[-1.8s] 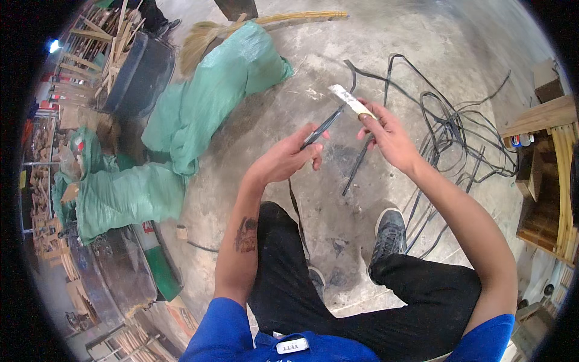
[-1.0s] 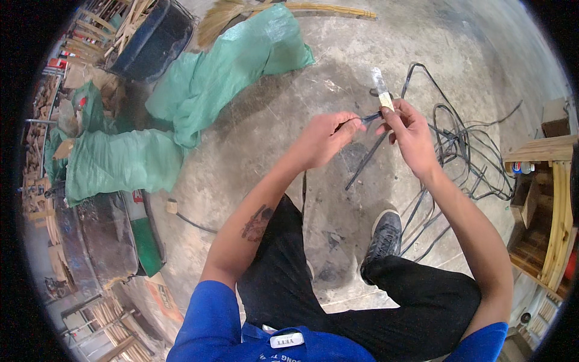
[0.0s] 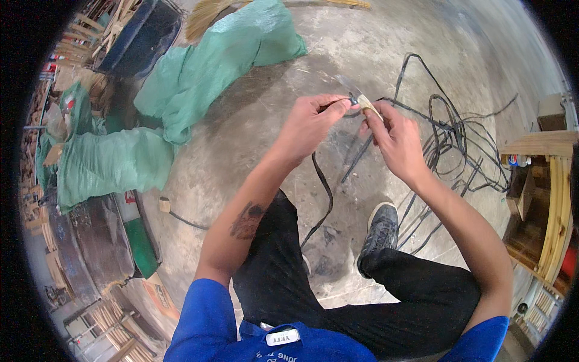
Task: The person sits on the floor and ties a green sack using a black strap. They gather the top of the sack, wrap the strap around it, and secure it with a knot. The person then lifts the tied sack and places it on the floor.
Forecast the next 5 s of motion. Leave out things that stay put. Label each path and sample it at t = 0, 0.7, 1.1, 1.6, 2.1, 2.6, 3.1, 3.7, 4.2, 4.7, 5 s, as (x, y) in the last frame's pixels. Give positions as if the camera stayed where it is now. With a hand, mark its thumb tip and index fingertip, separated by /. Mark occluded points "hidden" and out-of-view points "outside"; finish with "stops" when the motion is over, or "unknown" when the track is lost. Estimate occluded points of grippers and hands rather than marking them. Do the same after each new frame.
small knife with pale handle: (361, 99) (390, 60) (385, 68) (320, 139) (296, 160) (292, 160) (288, 167) (291, 167) (283, 180) (296, 149) (308, 108)
short black strap: (327, 190) (318, 188) (309, 194) (292, 164) (257, 177) (282, 194) (282, 188) (278, 186) (278, 189) (287, 184) (310, 178)
long tangled black strap: (448, 140) (453, 143) (459, 142) (438, 138) (431, 142) (433, 141) (432, 140) (430, 143) (428, 142) (423, 138) (431, 120)
left hand: (349, 101)/(355, 103) (340, 99)/(345, 106) (339, 105)/(342, 114) (290, 166)/(288, 171) (284, 169)/(285, 170) (281, 169)/(281, 170) (273, 166)/(268, 164) (273, 164)/(266, 164) (278, 165)/(274, 161) (294, 150)/(302, 151) (312, 129)/(320, 112)
right hand: (370, 115)/(367, 116) (395, 77)/(379, 75) (393, 89)/(381, 91) (327, 149)/(330, 142) (299, 168)/(303, 168) (297, 165)/(300, 161) (289, 167)/(292, 169) (293, 167)/(297, 169) (289, 181)/(292, 186) (307, 147)/(299, 157) (327, 111)/(318, 110)

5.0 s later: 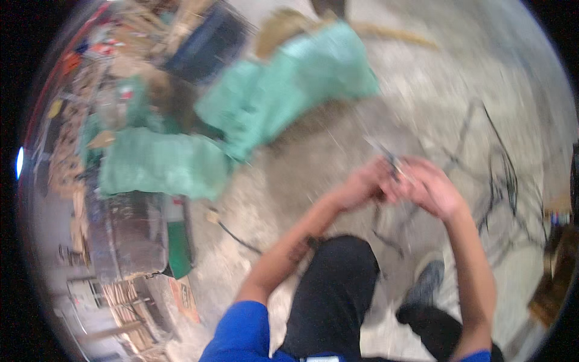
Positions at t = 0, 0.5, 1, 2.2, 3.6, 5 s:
small knife with pale handle: (389, 157) (466, 158) (458, 161) (448, 176) (484, 157) (502, 225)
short black strap: (378, 226) (382, 246) (380, 239) (221, 289) (385, 274) (291, 180)
long tangled black strap: (498, 186) (506, 186) (507, 197) (503, 194) (504, 193) (483, 206)
left hand: (389, 179)/(397, 162) (445, 154)/(455, 147) (409, 143)/(415, 155) (454, 183)/(455, 191) (422, 173)/(438, 174) (469, 183)/(469, 179)
right hand: (408, 165)/(397, 160) (471, 147)/(461, 151) (472, 172)/(473, 185) (466, 181)/(465, 211) (474, 186)/(466, 184) (500, 229)/(499, 201)

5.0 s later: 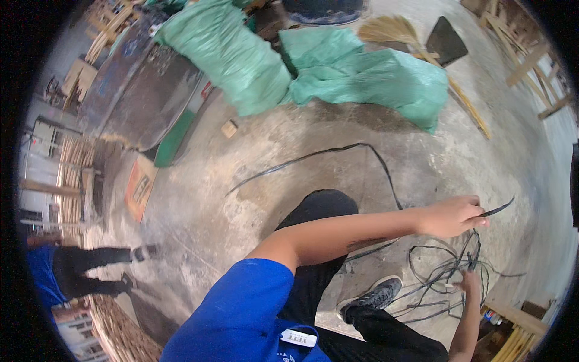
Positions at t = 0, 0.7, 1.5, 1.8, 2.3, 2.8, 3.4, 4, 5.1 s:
green woven sack: (380, 83) (380, 83) (382, 90) (390, 115) (393, 123) (398, 118) (395, 122) stops
short black strap: (366, 146) (487, 180) (464, 207) (454, 203) (446, 184) (438, 209) (435, 206) (439, 210) (433, 211)
left hand: (484, 223)/(480, 224) (350, 107)/(345, 116) (365, 125)/(363, 126) (390, 170)/(391, 169) (410, 228)/(410, 218) (390, 200)/(390, 189) (393, 204)/(396, 193) stops
right hand: (453, 288)/(462, 268) (494, 224)/(492, 223) (469, 287)/(476, 282) (461, 278)/(466, 274) (461, 258)/(465, 253) (452, 246)/(453, 242) (449, 246)/(451, 241) (453, 252)/(455, 246) (448, 245)/(449, 243)

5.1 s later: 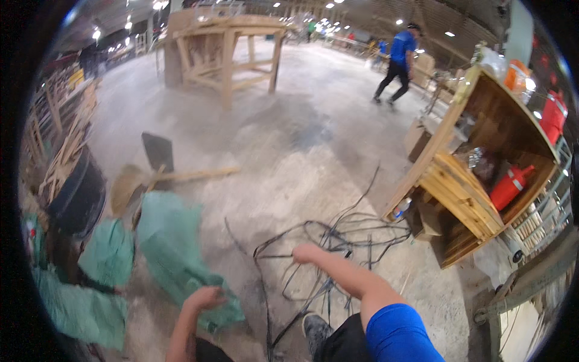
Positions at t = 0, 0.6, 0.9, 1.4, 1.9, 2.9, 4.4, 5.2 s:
small knife with pale handle: hidden (299, 243) (337, 260) stops
green woven sack: (181, 253) (184, 268) (181, 263) (194, 260) (196, 284) (196, 236) (244, 239) (229, 234)
short black strap: (271, 256) (265, 236) (272, 234) (272, 234) hidden hidden hidden hidden
left hand: (229, 302)/(223, 293) (211, 328)/(199, 323) (205, 319)/(201, 318) (172, 299)/(173, 298) (112, 309)/(114, 306) (102, 270)/(93, 258) (221, 282)/(198, 234) (178, 197)/(184, 190)
right hand: (299, 259)/(299, 257) (300, 260)/(292, 251) (251, 314)/(235, 307) (211, 267)/(213, 234) (250, 213)/(234, 200) (282, 113)/(274, 80) (307, 98)/(299, 99) (289, 142)/(278, 127)

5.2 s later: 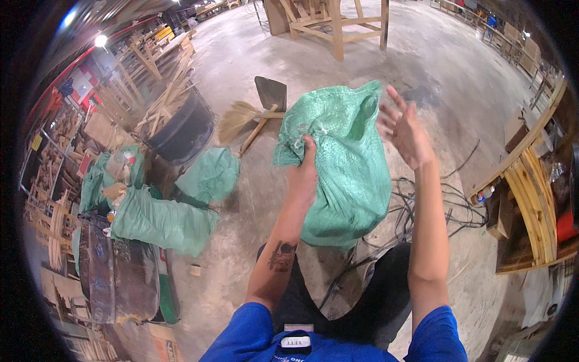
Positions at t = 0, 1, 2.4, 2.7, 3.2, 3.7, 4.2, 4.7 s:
green woven sack: (339, 167) (364, 176) (341, 179) (338, 183) (341, 205) (331, 192) (331, 178) (401, 181)
left hand: (307, 134)/(308, 130) (318, 156)/(322, 161) (255, 180)/(255, 173) (300, 193)/(271, 166) (312, 159)/(320, 156) (297, 121)/(315, 131) (325, 200)/(304, 164) (294, 192)/(295, 190)
right hand: (396, 108)/(388, 93) (436, 90)/(415, 103) (405, 94)/(375, 103) (406, 91)/(380, 105) (327, 133)/(330, 118) (296, 204)/(294, 180) (315, 160)/(315, 151) (469, 113)/(459, 118)

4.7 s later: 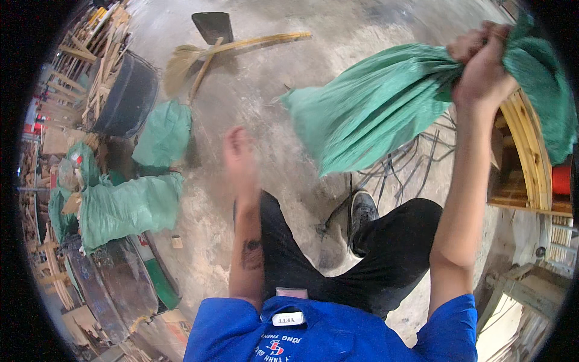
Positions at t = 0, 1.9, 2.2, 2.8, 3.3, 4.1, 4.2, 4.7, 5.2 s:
green woven sack: (394, 104) hidden (446, 130) (453, 135) (474, 181) (435, 105) (403, 112) (317, 134) (267, 179)
short black strap: hidden (297, 99) (297, 99) (297, 99) (349, 125) (396, 5) outside (300, 120) (288, 84)
long tangled black strap: (403, 167) (313, 174) (332, 162) (379, 134) stops
left hand: (247, 134)/(249, 129) (137, 273)/(137, 271) (189, 268)/(188, 272) (339, 143)/(335, 142) (347, 149)/(345, 150) outside outside (307, 143)/(306, 117) (295, 184)/(283, 157)

